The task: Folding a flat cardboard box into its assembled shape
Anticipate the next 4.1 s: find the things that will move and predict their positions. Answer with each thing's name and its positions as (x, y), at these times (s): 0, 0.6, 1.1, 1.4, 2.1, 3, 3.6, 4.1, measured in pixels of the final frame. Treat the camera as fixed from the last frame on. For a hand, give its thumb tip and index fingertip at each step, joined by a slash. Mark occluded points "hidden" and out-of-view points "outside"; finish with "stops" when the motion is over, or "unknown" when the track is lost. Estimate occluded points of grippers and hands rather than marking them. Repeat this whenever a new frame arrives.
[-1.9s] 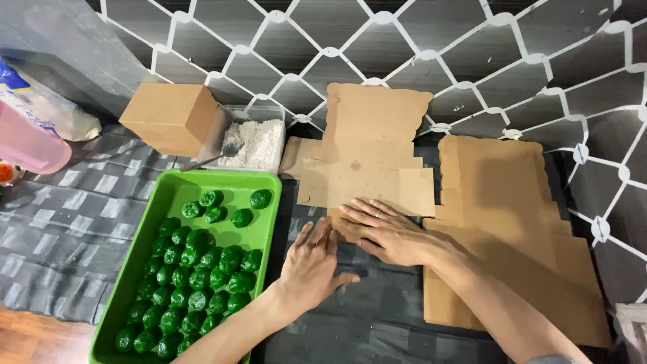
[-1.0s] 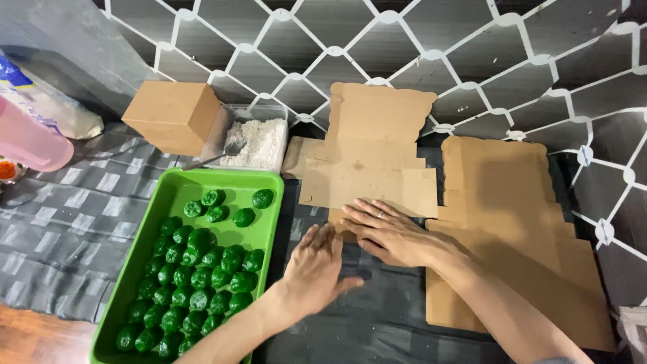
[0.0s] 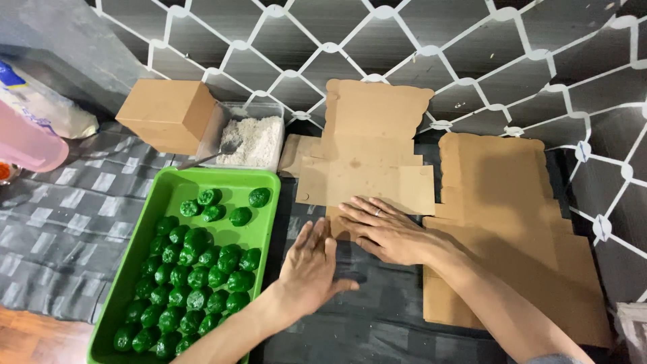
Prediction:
left hand: (360, 287)/(330, 235) (360, 290)/(332, 239) (365, 277)/(332, 230) (364, 271)/(329, 225) (361, 271)/(334, 218) (332, 234)/(324, 202) (333, 240)/(325, 205) (337, 250)/(326, 206)
right hand: (357, 242)/(341, 223) (357, 242)/(339, 221) (357, 243)/(340, 227) (358, 243)/(342, 229) (359, 244)/(338, 221) (353, 241)/(342, 229) (340, 229)/(346, 226) (334, 230)/(350, 231)

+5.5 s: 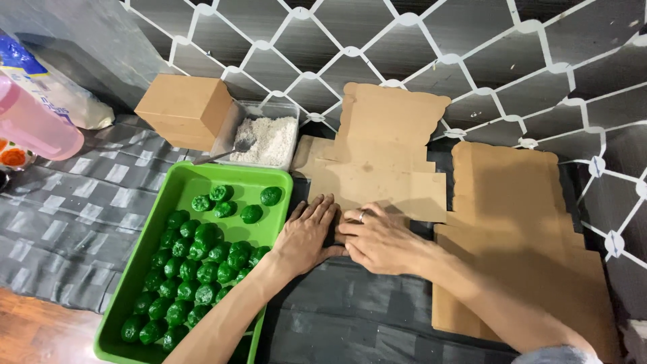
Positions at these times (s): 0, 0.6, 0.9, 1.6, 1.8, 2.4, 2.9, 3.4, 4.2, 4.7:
right hand: (346, 245)/(361, 248) (346, 234)/(360, 237) (345, 246)/(356, 251) (342, 241)/(354, 240) (342, 251)/(354, 249) (345, 236)/(358, 235) (346, 243)/(358, 243) (346, 247)/(359, 246) (350, 235)/(360, 233) (352, 243)/(361, 244)

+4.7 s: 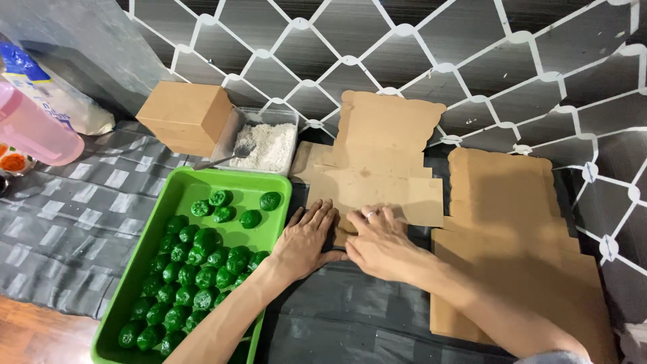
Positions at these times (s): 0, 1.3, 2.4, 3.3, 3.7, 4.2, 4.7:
right hand: (350, 248)/(360, 249) (343, 248)/(355, 249) (349, 244)/(356, 245) (348, 252)/(355, 257) (349, 255)/(357, 258) (346, 256)/(365, 271) (347, 243)/(354, 251)

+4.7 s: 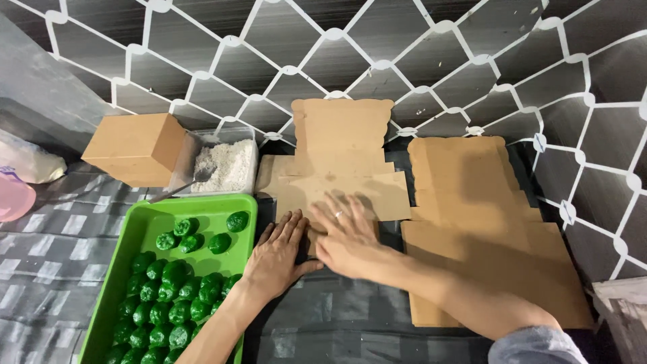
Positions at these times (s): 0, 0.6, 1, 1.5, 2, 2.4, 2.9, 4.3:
right hand: (316, 250)/(327, 258) (321, 256)/(332, 261) (320, 255)/(330, 257) (316, 263)/(327, 267) (316, 253)/(326, 255) (315, 252)/(328, 253) (318, 248)/(327, 245) (317, 262)/(328, 265)

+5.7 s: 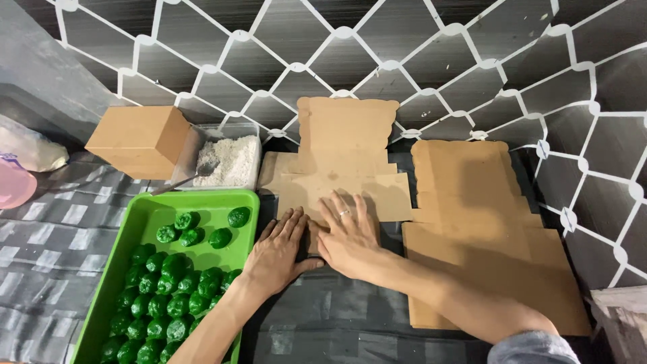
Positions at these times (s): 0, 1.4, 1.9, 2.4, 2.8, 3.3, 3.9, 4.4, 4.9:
right hand: (319, 240)/(327, 239) (316, 263)/(326, 262) (320, 246)/(327, 243) (310, 257)/(320, 256) (310, 266)/(325, 268) (312, 255)/(327, 261) (316, 257)/(328, 264) (315, 270)/(328, 275) (321, 260)/(324, 257)

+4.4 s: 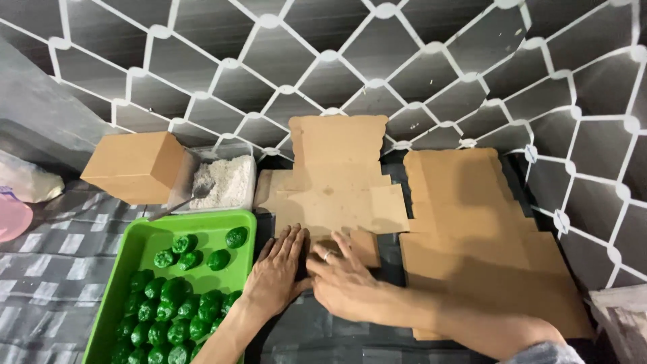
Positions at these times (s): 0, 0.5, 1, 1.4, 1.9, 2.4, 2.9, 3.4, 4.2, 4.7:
left hand: (316, 280)/(303, 231) (318, 281)/(302, 231) (323, 282)/(302, 230) (320, 283)/(303, 230) (319, 282)/(303, 230) (320, 281)/(303, 230) (322, 286)/(302, 232) (322, 285)/(302, 233) (321, 259)/(323, 258) (283, 248)/(283, 254)
right hand: (313, 288)/(327, 292) (319, 277)/(322, 274) (320, 271)/(325, 268) (325, 277)/(326, 276) (316, 287)/(329, 287) (332, 286)/(330, 285) (323, 269)/(327, 261) (320, 283)/(318, 269) (416, 261)/(400, 252) (386, 251)/(384, 255)

